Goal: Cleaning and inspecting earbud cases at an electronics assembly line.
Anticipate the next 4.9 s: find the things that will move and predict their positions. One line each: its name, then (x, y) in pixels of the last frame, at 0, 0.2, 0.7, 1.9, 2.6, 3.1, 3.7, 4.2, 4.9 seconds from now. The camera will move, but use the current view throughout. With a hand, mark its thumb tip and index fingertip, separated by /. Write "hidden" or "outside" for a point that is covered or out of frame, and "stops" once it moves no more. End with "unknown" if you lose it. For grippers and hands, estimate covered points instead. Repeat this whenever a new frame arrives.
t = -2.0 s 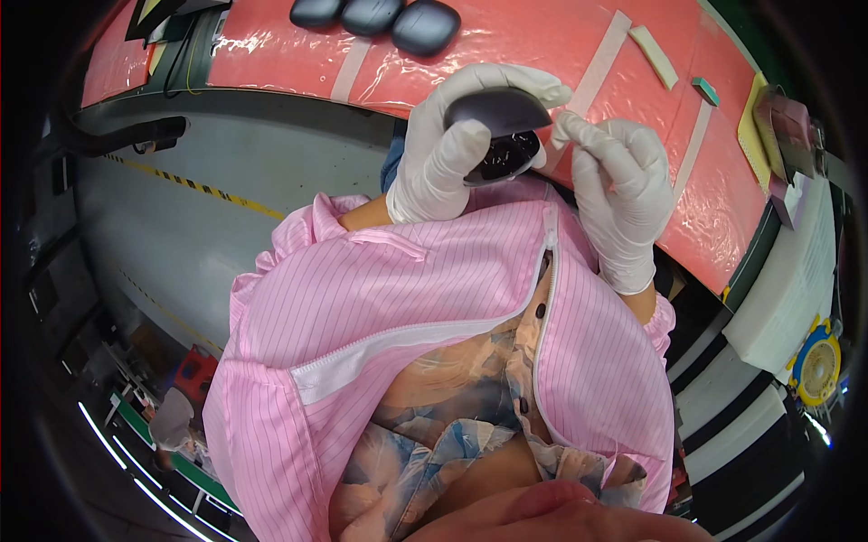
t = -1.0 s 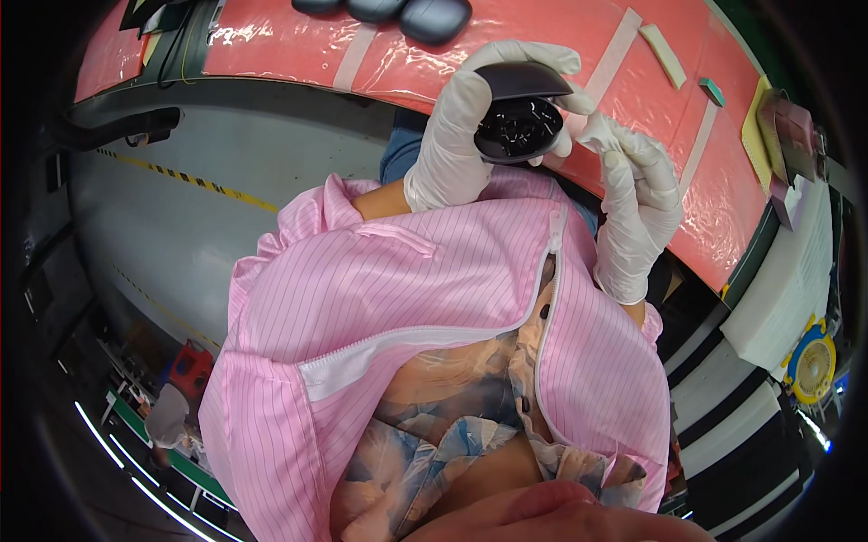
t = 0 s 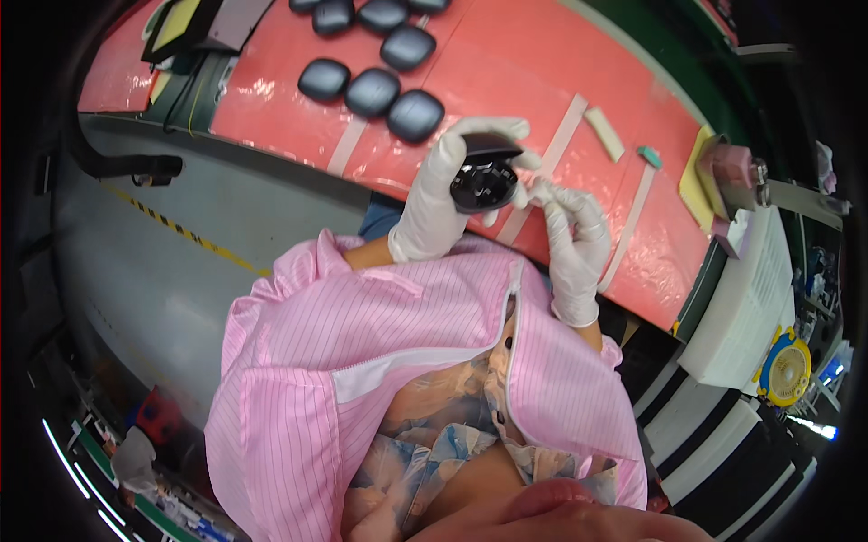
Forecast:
dark gray earbud case: (486, 172) (476, 127) hidden hidden hidden hidden hidden hidden hidden
dark gray earbud case: (429, 3) (429, 3) (429, 3) (429, 3) (490, 24) (577, 153) (523, 220) (223, 184) (255, 177)
white cleaning cloth: (540, 192) (544, 156) (508, 131) (537, 122) (579, 136) (585, 142) (595, 152) (566, 170) (568, 179)
left hand: (440, 132)/(507, 129) (472, 107)/(504, 93) unknown
right hand: (544, 206)/(544, 189) (555, 168)/(547, 151) (514, 140)/(505, 128) (544, 134)/(536, 123) (582, 127)/(585, 103) (593, 151)/(588, 121) (576, 179)/(556, 163) (579, 178)/(580, 168) (594, 205)/(601, 181)

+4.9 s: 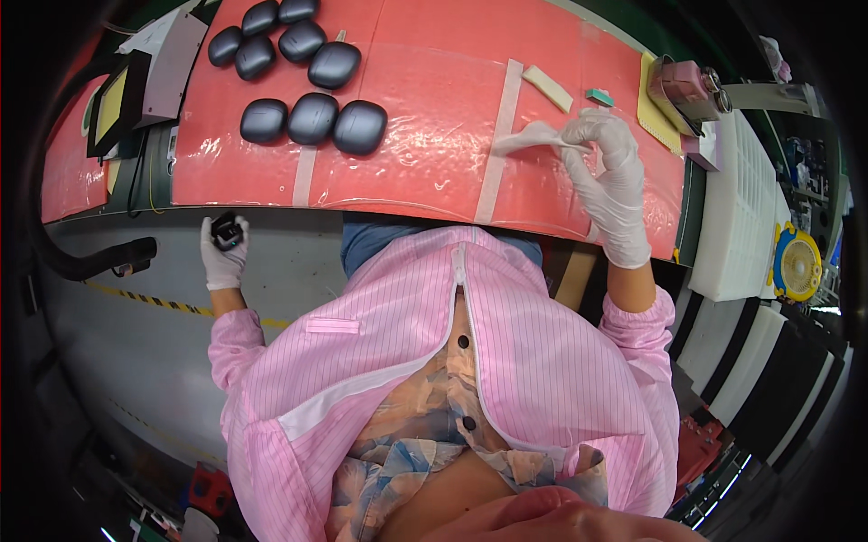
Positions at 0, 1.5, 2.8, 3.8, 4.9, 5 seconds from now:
dark gray earbud case: (226, 232) (419, 150) (500, 152) (500, 166) (482, 163) (480, 162)
white cleaning cloth: (529, 138) (568, 148) (517, 146) (509, 181) (548, 185) (548, 185)
left hand: (202, 223)/(223, 216) (361, 109)/(433, 117) (444, 90)/(509, 116) (442, 108)/(510, 136) (430, 113)/(491, 139) (430, 113)/(490, 138)
right hand: (563, 156)/(563, 130) (592, 153)/(590, 135) (551, 158)/(526, 136) (532, 187)/(530, 166) (531, 91)/(533, 76) (532, 98)/(527, 83)

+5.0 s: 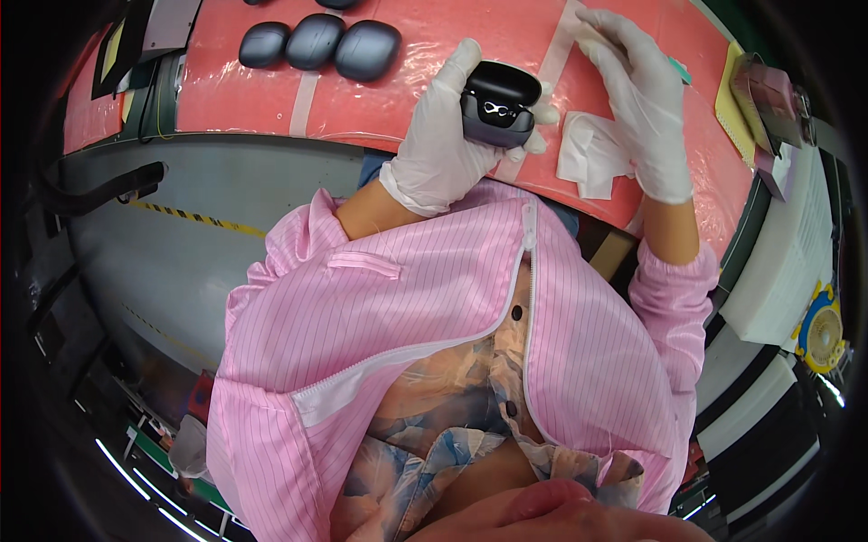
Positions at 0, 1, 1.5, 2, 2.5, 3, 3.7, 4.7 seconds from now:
dark gray earbud case: (499, 106) (503, 104) (505, 105) (506, 106) (315, 178) (207, 168) (370, 141) (387, 140)
white cleaning cloth: (591, 153) (591, 153) (591, 153) (541, 114) (578, 136) (582, 139) (413, 134) (440, 131)
beige cleaning stick: (597, 35) (510, 130) (511, 138) (550, 127) (632, 69) stops
left hand: (457, 41)/(530, 82) (473, 40)/(530, 96) (474, 38)/(531, 95) (476, 42)/(539, 104) (259, 141)/(363, 145) (188, 182)/(198, 155) (308, 86)/(396, 86) (314, 138)/(430, 73)
right hand: (591, 45)/(587, 27) (520, 137)/(520, 128) (521, 137)/(526, 124) (542, 125)/(544, 115) (584, 154)/(576, 130) (590, 156)/(574, 130) (455, 145)/(411, 136) (460, 155)/(443, 130)

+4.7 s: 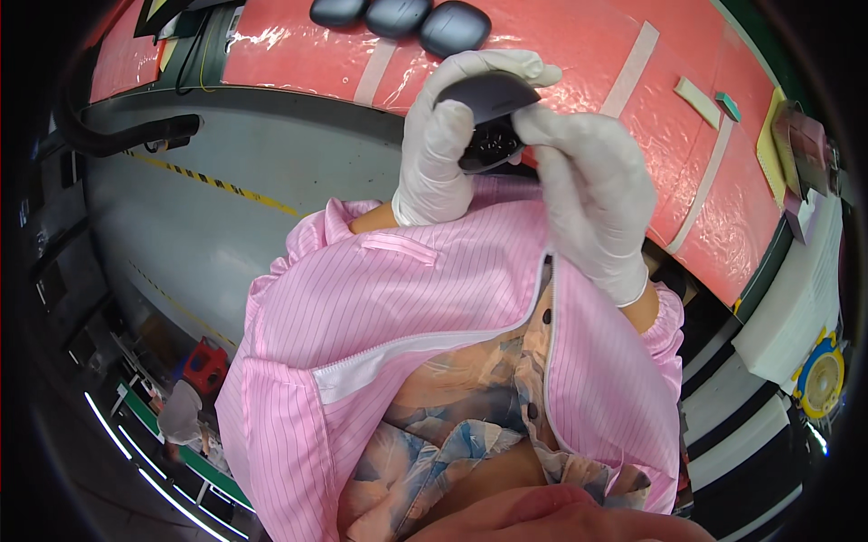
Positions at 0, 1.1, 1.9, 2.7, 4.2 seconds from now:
dark gray earbud case: (488, 119) (491, 105) (499, 102) (523, 111) (525, 105)
white cleaning cloth: (529, 123) (550, 142) (516, 187) (566, 206) (605, 128)
left hand: (433, 95)/(528, 66) (433, 68)/(534, 57) (441, 142)/(525, 52) (455, 105)/(539, 46) (466, 46)/(549, 75)
right hand: (543, 151)/(539, 122) (555, 167)/(543, 146) (519, 149)/(496, 130) (583, 182)/(553, 150) (612, 144)/(605, 114)

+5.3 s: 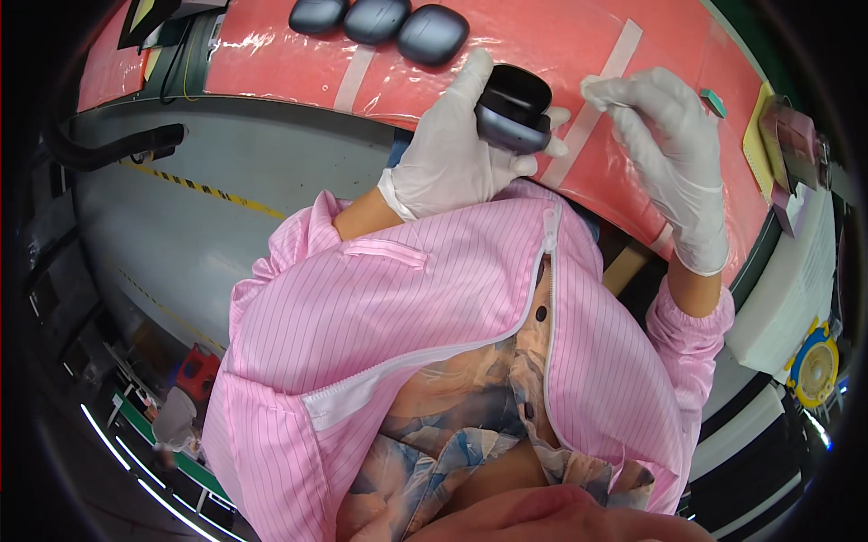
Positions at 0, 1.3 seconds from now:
dark gray earbud case: (514, 110) (541, 136)
white cleaning cloth: (595, 92) (657, 127)
left hand: (472, 54)/(541, 96) (522, 85)/(588, 114)
right hand: (609, 114)/(596, 103) (551, 170)/(587, 68)

